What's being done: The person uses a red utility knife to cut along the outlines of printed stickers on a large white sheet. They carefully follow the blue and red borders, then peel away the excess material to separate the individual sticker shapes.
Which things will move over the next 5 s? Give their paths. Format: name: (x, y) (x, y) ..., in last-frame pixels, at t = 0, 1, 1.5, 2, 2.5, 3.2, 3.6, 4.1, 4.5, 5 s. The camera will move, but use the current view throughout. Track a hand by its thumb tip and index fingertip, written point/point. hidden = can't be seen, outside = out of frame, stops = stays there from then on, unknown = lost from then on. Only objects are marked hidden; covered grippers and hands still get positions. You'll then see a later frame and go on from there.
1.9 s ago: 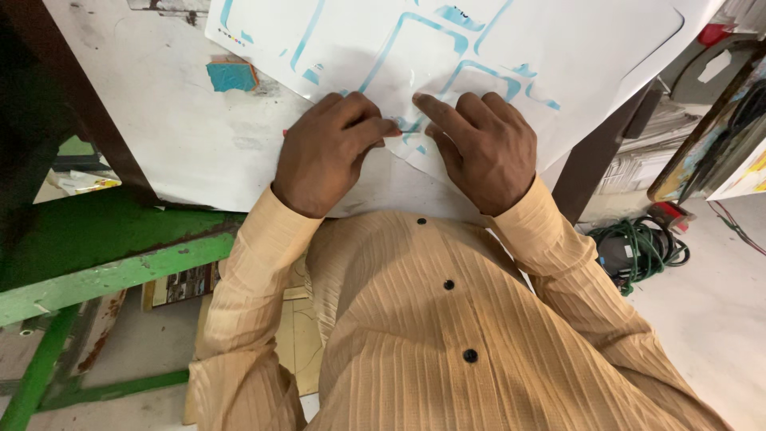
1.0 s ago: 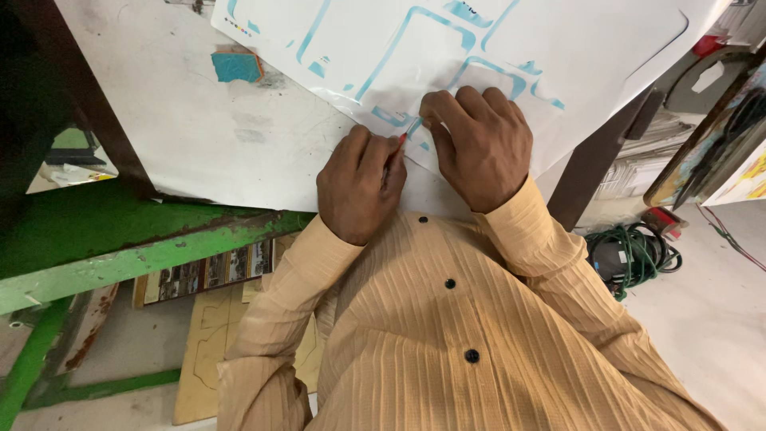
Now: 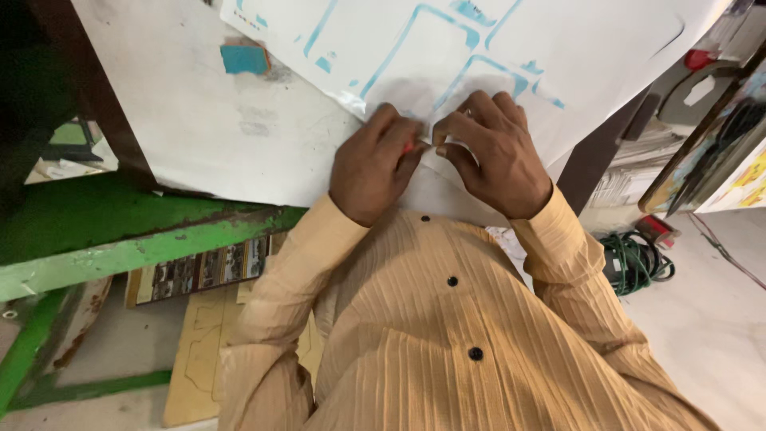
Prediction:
red utility knife: (410, 146) (337, 150) (370, 150) (397, 116) (413, 54) (363, 106) (384, 159) (396, 151) (379, 189) (395, 82)
large white printed sticker sheet: (479, 50) (479, 50) (514, 45) (525, 40) (526, 36) (518, 41) stops
left hand: (420, 153)/(412, 131) (336, 159)/(346, 134) (372, 156)/(371, 128) (387, 122)/(391, 104) (425, 67)/(433, 56) (357, 120)/(357, 103) (390, 155)/(385, 148) (398, 153)/(392, 156) (380, 191)/(375, 185) (386, 88)/(394, 69)
right hand: (445, 147)/(441, 136) (465, 114)/(426, 97) (423, 135)/(410, 86) (475, 114)/(478, 83) (471, 93)/(499, 16) (478, 100)/(494, 44) (427, 117)/(408, 75) (422, 114)/(405, 72) (428, 112)/(410, 73) (461, 91)/(459, 49)

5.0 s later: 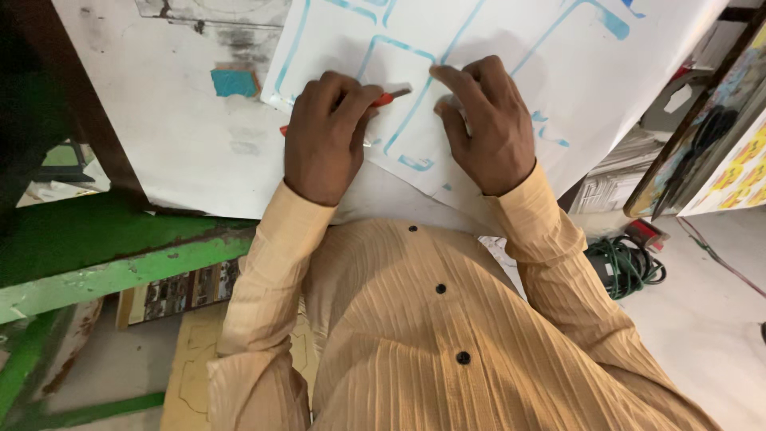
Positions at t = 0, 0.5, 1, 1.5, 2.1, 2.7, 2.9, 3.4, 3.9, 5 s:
red utility knife: (378, 101) (391, 96) (380, 159) (421, 126) (425, 125) (424, 125) (422, 122) (374, 113) (362, 94) (337, 202)
peeled white waste strips: hidden hidden hidden hidden hidden hidden hidden hidden (457, 92) (408, 220)
left hand: (370, 106)/(376, 90) (386, 102)/(390, 84) (376, 172)/(381, 142) (419, 148)/(421, 108) (422, 146)/(424, 104) (420, 147)/(422, 105) (419, 144)/(420, 99) (373, 133)/(364, 90) (383, 121)/(404, 84) (369, 265)/(364, 200)
right hand: (441, 107)/(436, 70) (439, 103)/(439, 66) (437, 109)/(434, 73) (452, 95)/(449, 82) (445, 96)/(449, 84) (440, 98)/(452, 87) (439, 94)/(453, 87) (418, 87)/(448, 56) (408, 140)/(447, 77) (408, 214)/(382, 192)

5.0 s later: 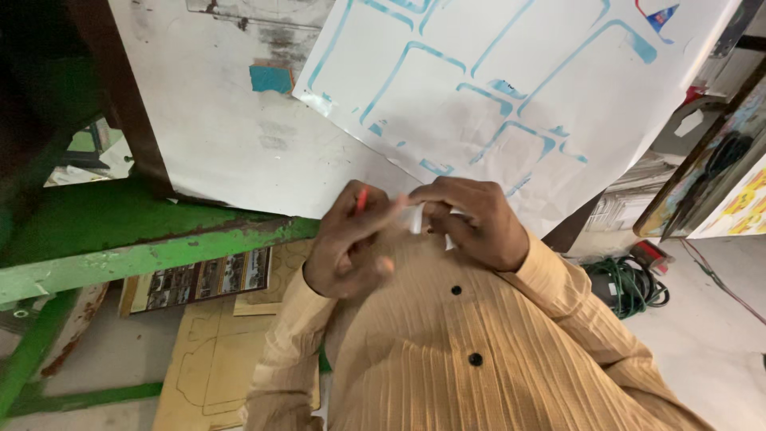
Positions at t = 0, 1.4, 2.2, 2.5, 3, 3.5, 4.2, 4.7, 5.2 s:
red utility knife: (361, 201) (364, 159) (363, 160) (381, 142) (376, 152) (377, 197) (370, 236) (355, 204) (359, 222)
peeled white waste strips: (429, 223) hidden hidden hidden hidden hidden (418, 205) (413, 168) hidden
left hand: (389, 264)/(389, 201) (360, 178)/(357, 162) (336, 176)/(350, 163) (360, 139)/(375, 142) (364, 158)/(382, 141) (378, 183)/(408, 155) (406, 258)/(415, 193) (376, 224)/(379, 172) (367, 247)/(387, 176)
right hand: (428, 217)/(406, 194) (407, 147)/(390, 101) (412, 155)/(393, 109) (420, 163)/(399, 122) (420, 162)/(402, 123) (424, 161)/(419, 112) (427, 202)/(405, 181) (401, 172)/(401, 149) (408, 170)/(403, 159)

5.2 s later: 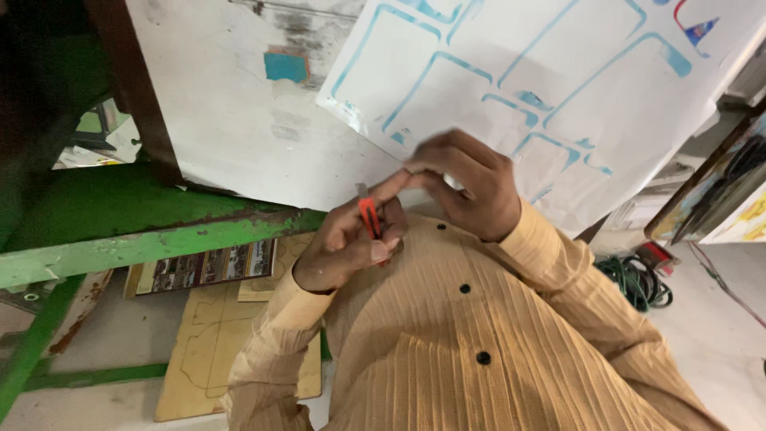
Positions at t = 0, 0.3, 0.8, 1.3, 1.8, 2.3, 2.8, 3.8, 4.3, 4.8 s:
red utility knife: (370, 218) (336, 156) (375, 156) (344, 155) (369, 143) (356, 166) (361, 129) (320, 145) (327, 162) (303, 151)
left hand: (378, 243)/(399, 172) (338, 177)/(340, 134) (374, 167)/(369, 154) (347, 164)/(341, 148) (370, 150)/(364, 136) (351, 179)/(349, 174) (354, 141)/(356, 117) (308, 155)/(316, 138) (316, 179)/(321, 163) (303, 159)/(301, 140)
right hand: (422, 166)/(418, 155) (480, 123)/(456, 102) (410, 142)/(385, 96) (397, 144)/(377, 83) (395, 146)/(377, 80) (395, 143)/(378, 80) (439, 159)/(428, 132) (376, 162)/(358, 115) (371, 166)/(348, 112) (408, 121)/(402, 90)

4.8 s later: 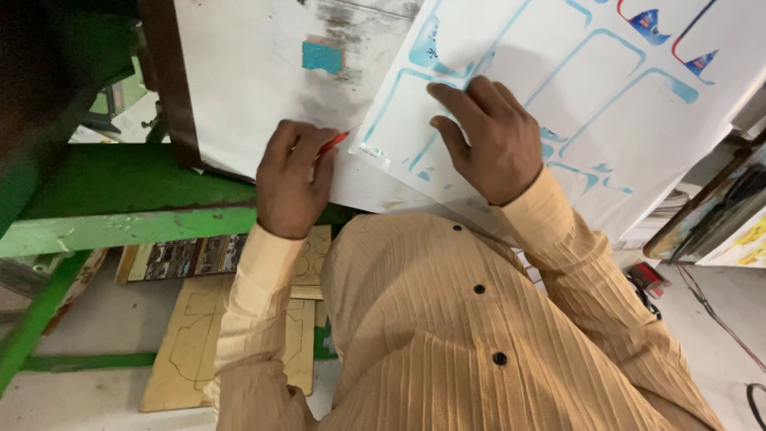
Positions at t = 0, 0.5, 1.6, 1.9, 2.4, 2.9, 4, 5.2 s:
red utility knife: (332, 144) (333, 141) (353, 169) (345, 168) (358, 193) (339, 188) (351, 65) (418, 95)
left hand: (330, 152)/(331, 132) (328, 156)/(334, 128) (356, 178)/(348, 157) (351, 175)/(338, 156) (368, 183)/(366, 156) (355, 179)/(346, 154) (396, 84)/(402, 73) (435, 102)/(450, 88)
right hand: (437, 123)/(436, 91) (414, 149)/(410, 126) (382, 156)/(362, 123) (370, 153)/(366, 117) (368, 146)/(362, 121) (383, 144)/(374, 131) (461, 112)/(491, 37) (486, 104)/(490, 56)

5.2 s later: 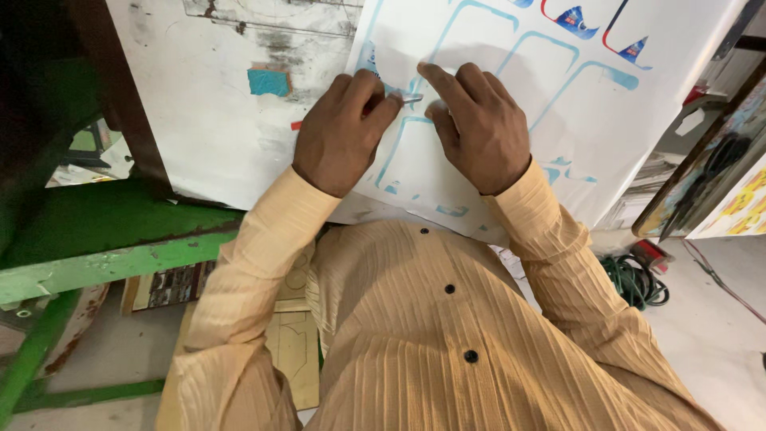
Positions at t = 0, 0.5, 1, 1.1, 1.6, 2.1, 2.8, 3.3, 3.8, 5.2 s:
red utility knife: (365, 109) (358, 128) (331, 144) (317, 160) (346, 222) (345, 215) (341, 134) (339, 135) (342, 139) (383, 198)
large white printed sticker sheet: (527, 96) (527, 96) (527, 96) (527, 96) (527, 96) (527, 96) (502, 109) (489, 119) (485, 131) (497, 119)
peeled white waste strips: hidden hidden hidden hidden hidden (447, 134) (458, 228) (487, 241) (520, 239) (457, 222)
left hand: (383, 114)/(395, 99) (352, 139)/(358, 119) (332, 158)/(329, 130) (317, 175)/(310, 147) (349, 224)/(346, 185) (347, 219)/(345, 186) (348, 128)/(356, 92) (349, 133)/(356, 95) (364, 141)/(356, 97) (411, 202)/(415, 186)
right hand: (434, 110)/(427, 65) (435, 114)/(425, 73) (425, 121)/(420, 83) (413, 129)/(408, 97) (330, 168)/(320, 163) (470, 124)/(467, 120) (493, 234)/(457, 218) (531, 269)/(503, 257) (566, 270)/(557, 269) (478, 225)/(464, 198)

